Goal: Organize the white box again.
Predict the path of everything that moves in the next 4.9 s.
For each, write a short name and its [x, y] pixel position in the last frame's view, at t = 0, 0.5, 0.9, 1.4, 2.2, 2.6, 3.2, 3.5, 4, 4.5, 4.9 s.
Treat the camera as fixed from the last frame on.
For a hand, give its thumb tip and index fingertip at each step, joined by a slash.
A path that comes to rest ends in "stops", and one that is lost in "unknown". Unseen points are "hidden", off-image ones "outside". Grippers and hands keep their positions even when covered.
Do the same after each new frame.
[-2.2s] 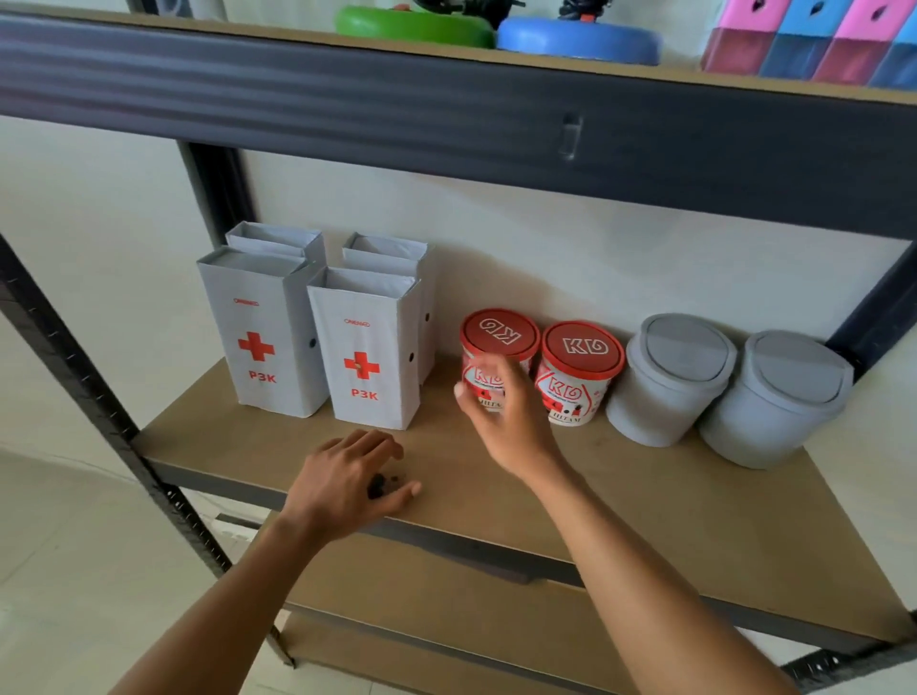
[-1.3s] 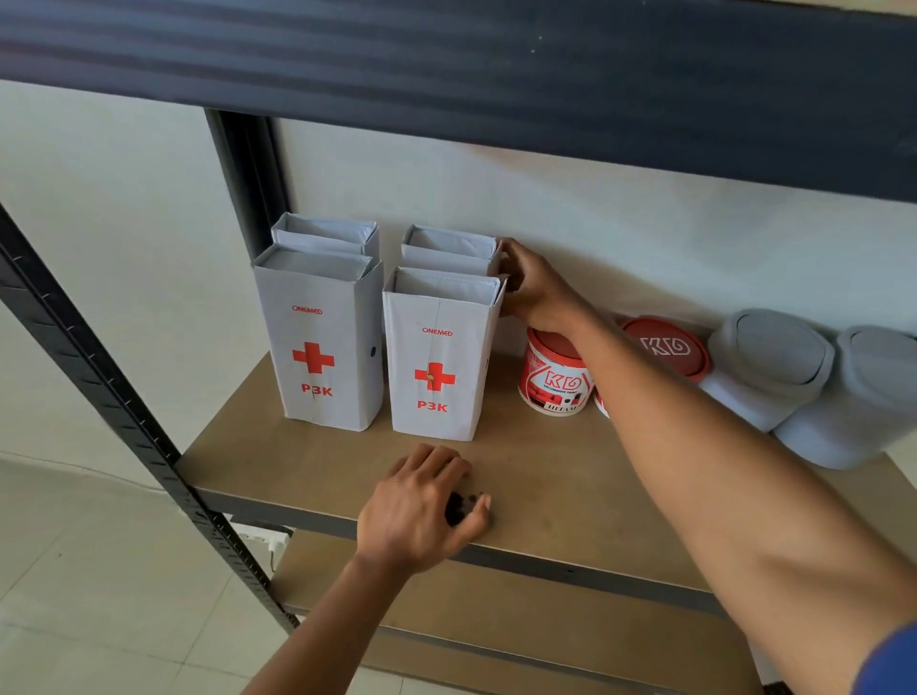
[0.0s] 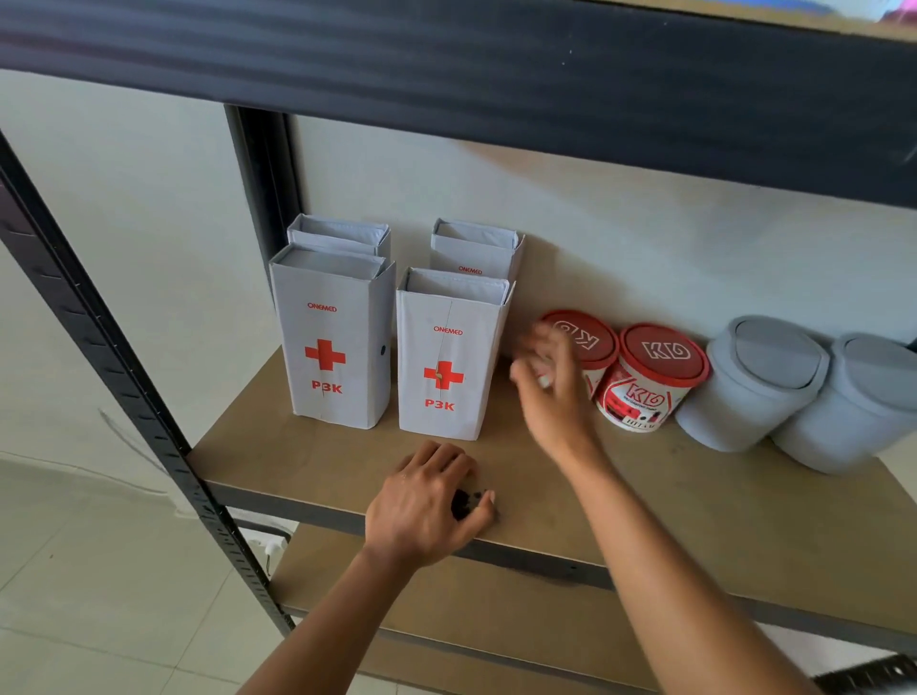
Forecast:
white first aid box: [449, 358] [447, 353] [462, 331] [462, 326] [479, 335] stops
white first aid box: [341, 238] [341, 238] [341, 238] [341, 238] [341, 238] [330, 238] [354, 237] [373, 240] [378, 247] [377, 231] [377, 231]
white first aid box: [332, 341] [332, 341] [332, 341] [332, 341] [332, 341] [332, 341] [332, 341] [332, 341] [332, 341] [332, 341] [353, 336]
left hand: [494, 489]/[469, 478] [469, 507]/[446, 467] [467, 507]/[444, 466] [467, 508]/[444, 465] [394, 524]/[409, 460] [380, 521]/[401, 454] [382, 520]/[399, 454] [383, 521]/[400, 455] [381, 522]/[399, 456] [361, 416]/[288, 354] [368, 395]/[316, 338]
right hand: [516, 367]/[536, 332] [447, 418]/[489, 380] [455, 394]/[496, 367] [455, 389]/[498, 361] [394, 271]/[408, 277] [332, 241]/[339, 214] [354, 255]/[347, 209] [377, 253]/[369, 207] [370, 241]/[382, 188] [429, 444]/[447, 438] [429, 468]/[458, 451]

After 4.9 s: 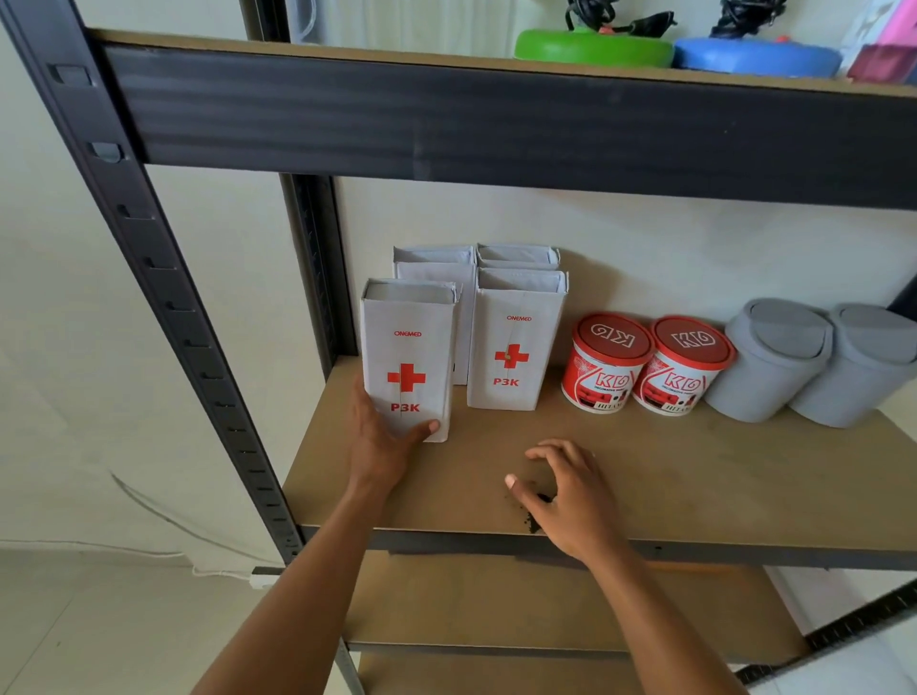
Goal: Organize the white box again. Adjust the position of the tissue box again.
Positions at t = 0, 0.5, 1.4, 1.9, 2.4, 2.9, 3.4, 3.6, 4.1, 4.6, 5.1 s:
white first aid box: [408, 364] [429, 343] [429, 341] [421, 329] [421, 329] [421, 329] hidden hidden hidden hidden hidden
dark brown tissue box: hidden hidden hidden hidden [444, 541] [444, 541] [441, 531] [440, 525] [437, 511] stops
left hand: [437, 418]/[376, 370] [460, 388]/[406, 347] [450, 389]/[417, 355] [446, 436]/[386, 381] [481, 639]/[474, 608] [446, 627]/[437, 598] [450, 558]/[425, 491] [447, 554]/[424, 491] [443, 545]/[423, 484] [498, 562]/[490, 500] [561, 566]/[558, 509]
right hand: [513, 478]/[527, 458] [510, 477]/[526, 456] [506, 479]/[522, 456] [512, 479]/[527, 467] [538, 617]/[536, 621] [486, 648]/[488, 633] [463, 617]/[481, 575] [463, 618]/[479, 575] [460, 617]/[477, 575] [476, 620]/[490, 594] [544, 622]/[560, 590]

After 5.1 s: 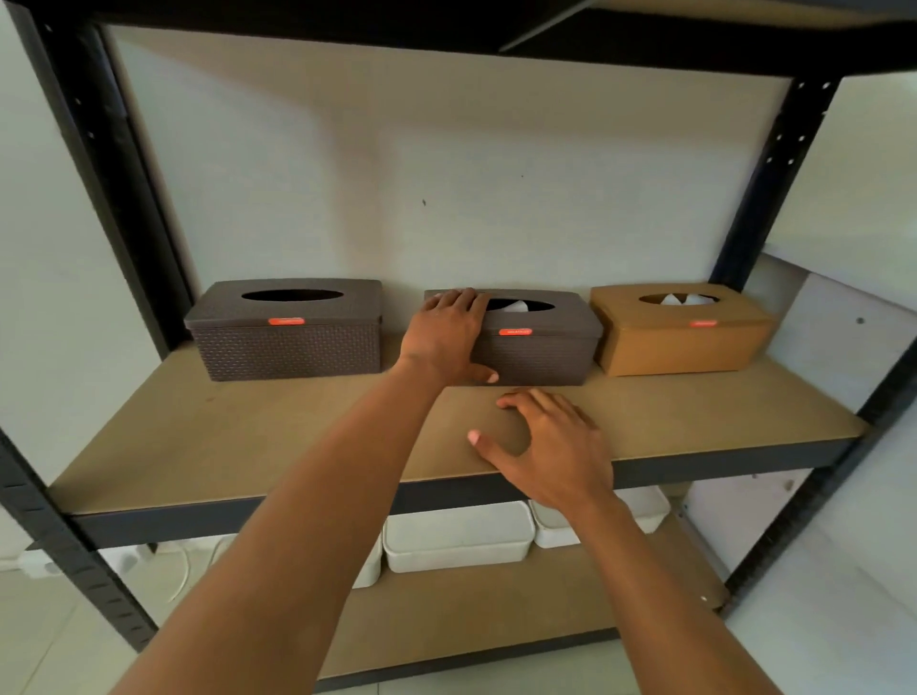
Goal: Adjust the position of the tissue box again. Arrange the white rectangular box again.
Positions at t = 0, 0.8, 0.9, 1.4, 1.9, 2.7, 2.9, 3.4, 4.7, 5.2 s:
dark brown tissue box: [513, 337] [468, 323] [469, 323] [472, 322] [414, 327] [414, 327] [414, 327] [414, 327] [414, 327] hidden
orange tissue box: [682, 330] [682, 330] [682, 330] [682, 330] [674, 331] [621, 324] [612, 322] [595, 317] [590, 336] hidden
white rectangular lidded container: [638, 510] [638, 510] [638, 510] [638, 510] [638, 510] [638, 510] [638, 510] [638, 510] [638, 510] [603, 516]
left hand: [497, 376]/[483, 290] [452, 361]/[435, 289] [451, 361]/[433, 290] [490, 364]/[458, 278] [665, 363]/[635, 290] [603, 356]/[600, 279] [593, 358]/[587, 286] [576, 352]/[570, 284] [599, 634]/[577, 585] [579, 639]/[554, 574]
right hand: [473, 429]/[498, 401] [477, 427]/[498, 403] [477, 427]/[498, 403] [483, 423]/[501, 399] [680, 433]/[680, 405] [674, 433]/[682, 406] [672, 432]/[683, 406] [670, 432]/[683, 407] [613, 573]/[610, 536] [584, 535]/[577, 504]

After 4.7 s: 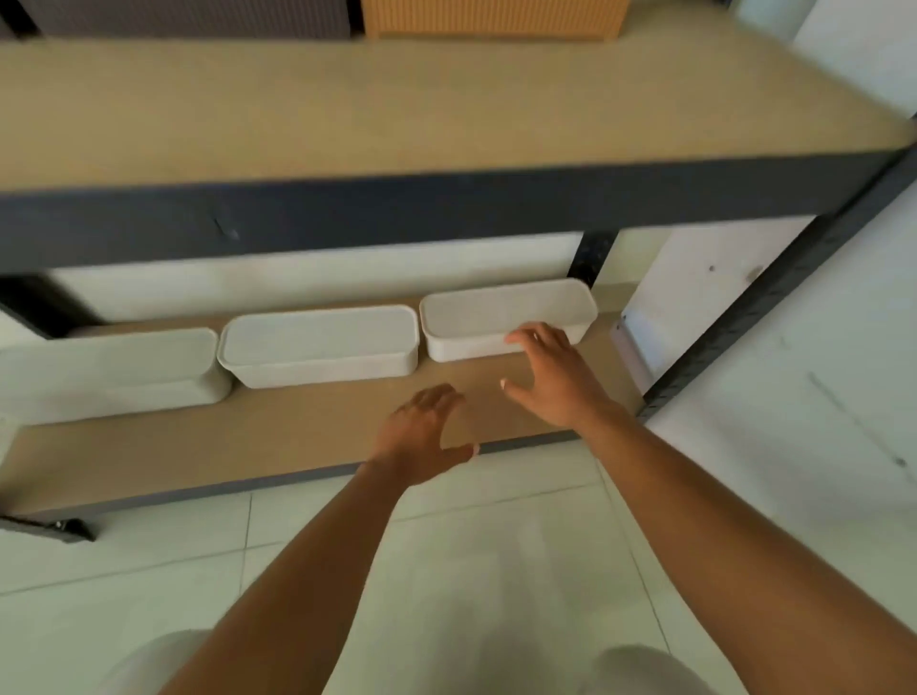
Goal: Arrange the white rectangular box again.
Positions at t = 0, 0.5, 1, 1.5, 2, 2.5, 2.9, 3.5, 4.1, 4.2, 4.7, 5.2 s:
white rectangular lidded container: [109, 375] [109, 375] [109, 375] [109, 375] [109, 375] [109, 375] [109, 375] [118, 366] [132, 344] [133, 340] [131, 337] [119, 343]
white rectangular lidded container: [321, 345] [321, 345] [321, 345] [321, 345] [326, 337] [331, 321] stops
white rectangular lidded container: [507, 318] [506, 323] [505, 295] stops
left hand: [475, 447]/[462, 397] [460, 450]/[445, 386] [461, 450]/[445, 389] [446, 448]/[424, 391] [360, 464]/[321, 400] [359, 465]/[321, 397] [285, 440]/[260, 403] [118, 400]/[84, 365] [142, 374]/[107, 340] [144, 370]/[109, 336] [152, 364]/[113, 329] [272, 357]/[238, 304]
right hand: [503, 383]/[508, 342] [486, 344]/[483, 309] [490, 313]/[481, 282] [387, 353]/[377, 324] [344, 350]/[305, 324] [358, 330]/[312, 311] [290, 401]/[278, 381] [204, 486]/[236, 421] [201, 487]/[237, 420] [202, 487]/[236, 421] [201, 489]/[237, 421] [301, 476]/[337, 416]

